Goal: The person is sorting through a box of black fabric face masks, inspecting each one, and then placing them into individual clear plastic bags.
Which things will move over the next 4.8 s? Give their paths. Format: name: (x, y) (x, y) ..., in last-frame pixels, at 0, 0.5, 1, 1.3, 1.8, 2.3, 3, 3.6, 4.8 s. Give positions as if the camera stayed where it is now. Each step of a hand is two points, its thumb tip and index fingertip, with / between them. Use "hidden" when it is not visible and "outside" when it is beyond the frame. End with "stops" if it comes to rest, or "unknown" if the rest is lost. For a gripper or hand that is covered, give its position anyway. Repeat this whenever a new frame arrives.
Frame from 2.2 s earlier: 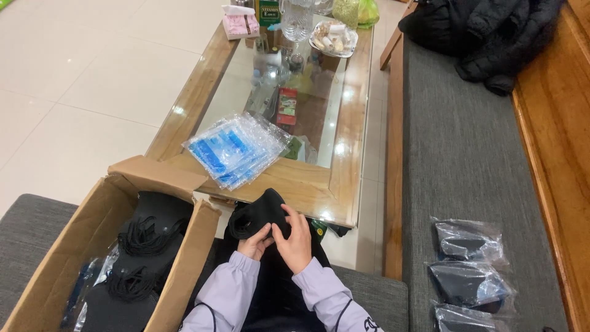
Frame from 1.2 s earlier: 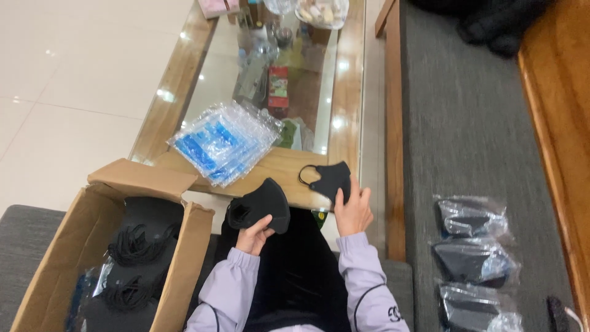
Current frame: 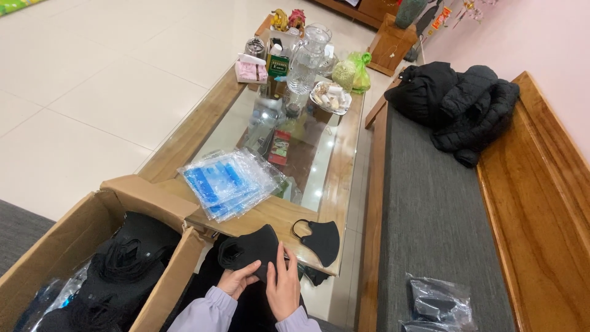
black fabric face mask: hidden (256, 250) (292, 240) (320, 236) stops
right hand: (271, 265)/(281, 242) (269, 268)/(269, 262) (306, 250)/(311, 245) (328, 248)/(334, 246) (329, 251)/(340, 243) (329, 251)/(334, 242) (274, 258)/(284, 240) (269, 258)/(280, 238) (278, 260)/(275, 255)

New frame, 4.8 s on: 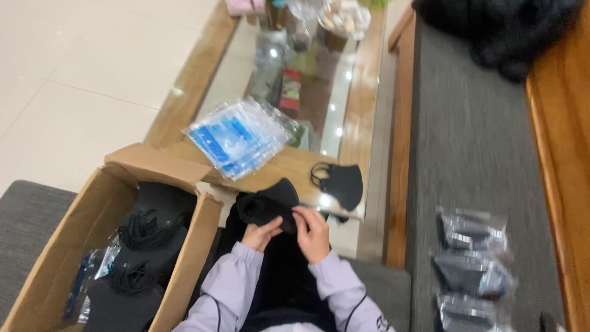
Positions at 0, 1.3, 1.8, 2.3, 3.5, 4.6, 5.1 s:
stack of black fabric masks: (267, 204) (259, 227) (269, 231) (272, 235) (292, 227) (268, 220) (272, 216)
black fabric face mask: (274, 211) (342, 184) (344, 184) (344, 184) (344, 184) hidden hidden
black fabric face mask: hidden hidden hidden hidden (301, 226) (343, 184) (341, 185)
left hand: (285, 218)/(278, 207) (275, 241)/(262, 226) (281, 245)/(279, 231) (286, 248)/(282, 233) (305, 238)/(302, 227) (287, 226)/(275, 219) (284, 226)/(279, 215)
right hand: (297, 213)/(293, 208) (345, 208)/(348, 199) (365, 271)/(359, 262) unknown

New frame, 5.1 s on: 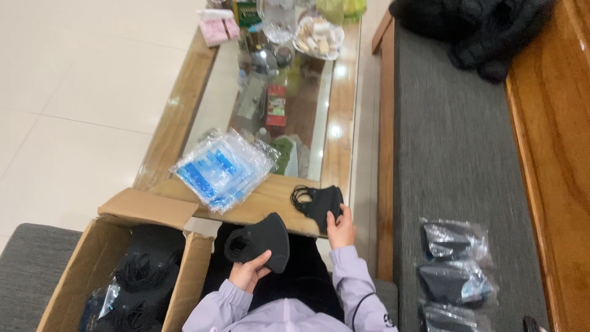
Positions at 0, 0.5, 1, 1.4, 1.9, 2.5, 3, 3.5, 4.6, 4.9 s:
stack of black fabric masks: (258, 243) (262, 241) (273, 244) (266, 238) (265, 238) (265, 241) (252, 242) (254, 241) (273, 247) (272, 249)
black fabric face mask: hidden hidden hidden hidden (270, 238) (274, 241) (325, 203) (324, 205) stops
left hand: (269, 252)/(265, 240) (272, 251)/(269, 239) (285, 256)/(282, 243) (280, 247)/(275, 237) (279, 246)/(275, 239) (278, 252)/(272, 239) (264, 252)/(254, 240) (267, 251)/(257, 238) (285, 256)/(279, 242) (285, 259)/(281, 245)
right hand: (330, 212)/(339, 206) (324, 214)/(335, 202) (287, 242)/(294, 219) (284, 246)/(294, 219) (285, 247)/(289, 240) (296, 237)/(298, 235) (336, 211)/(341, 208) (335, 211)/(343, 203) (292, 233)/(291, 218) (291, 234)/(290, 219)

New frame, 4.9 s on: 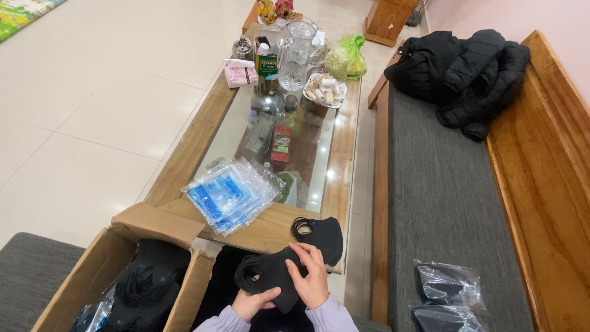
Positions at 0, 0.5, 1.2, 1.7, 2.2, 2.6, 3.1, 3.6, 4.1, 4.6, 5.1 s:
stack of black fabric masks: (268, 276) (268, 276) (255, 264) (244, 267) (247, 267) (254, 268) (267, 272) (272, 277) (271, 279) (262, 269) (259, 263)
black fabric face mask: hidden (275, 275) (266, 264) (320, 238) stops
black fabric face mask: hidden hidden hidden hidden hidden hidden hidden hidden (279, 278) (269, 267) (265, 265)
left hand: (279, 289)/(276, 274) (278, 288)/(275, 277) (271, 280)/(262, 267) (259, 278)/(247, 270) (260, 278)/(252, 266) (265, 278)/(260, 272) (279, 282)/(272, 269) (282, 287)/(277, 274) (281, 289)/(278, 277) (274, 281)/(270, 271) (273, 279)/(268, 267)
right hand: (289, 260)/(289, 245) (287, 265)/(288, 255) (291, 268)/(290, 264) (329, 247)/(335, 241) (329, 246)/(337, 235) (327, 246)/(330, 237) (284, 267)/(292, 246) (289, 262)/(291, 246) (293, 262)/(288, 258) (282, 273)/(285, 259) (285, 275)/(280, 270)

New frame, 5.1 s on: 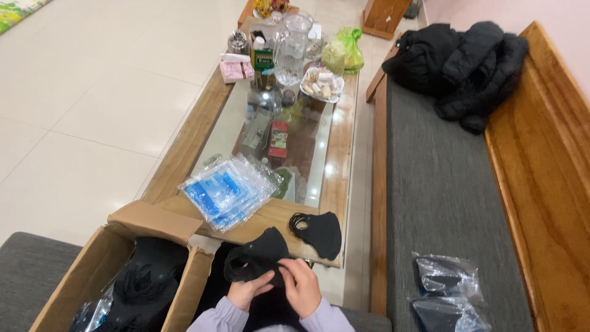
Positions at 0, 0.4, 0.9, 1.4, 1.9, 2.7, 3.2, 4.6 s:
stack of black fabric masks: (257, 257) (248, 260) (242, 261) (248, 260) (262, 268) (259, 263) (255, 260) (261, 264)
black fabric face mask: (264, 258) (283, 256) (319, 231) (321, 231) (324, 231) (324, 231) (324, 231) hidden
black fabric face mask: hidden hidden hidden hidden hidden (266, 261) (267, 259) (323, 232)
left hand: (272, 273)/(266, 261) (270, 273)/(256, 264) (254, 274)/(246, 263) (262, 273)/(255, 263) (275, 282)/(271, 270) (272, 278)/(267, 266) (270, 275)/(262, 262) (273, 277)/(267, 267)
right hand: (284, 268)/(279, 263) (296, 254)/(299, 261) (328, 239)/(337, 230) (328, 238)/(339, 225) (289, 253)/(291, 236) (280, 268)/(284, 252) (287, 262)/(289, 263) (299, 248)/(298, 238)

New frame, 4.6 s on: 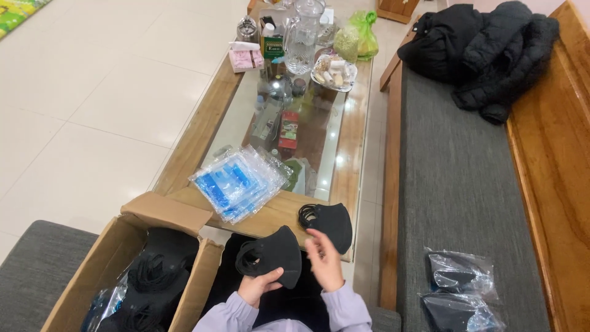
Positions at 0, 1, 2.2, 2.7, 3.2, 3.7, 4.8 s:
stack of black fabric masks: (270, 255) (276, 265) (268, 254) (254, 257) (259, 256) (274, 257) (274, 263)
black fabric face mask: hidden (283, 264) (277, 253) (332, 221) (330, 223) stops
left hand: (282, 270)/(276, 259) (289, 278)/(285, 264) (282, 268)/(278, 258) (265, 269)/(259, 257) (272, 268)/(266, 258) (286, 270)/(282, 259) (289, 275)/(285, 264)
right hand: (309, 242)/(307, 231) (300, 249)/(294, 236) (298, 257)/(298, 256) (338, 229)/(340, 228) (339, 233)/(348, 226) (305, 247)/(310, 227) (298, 256)/(301, 240)

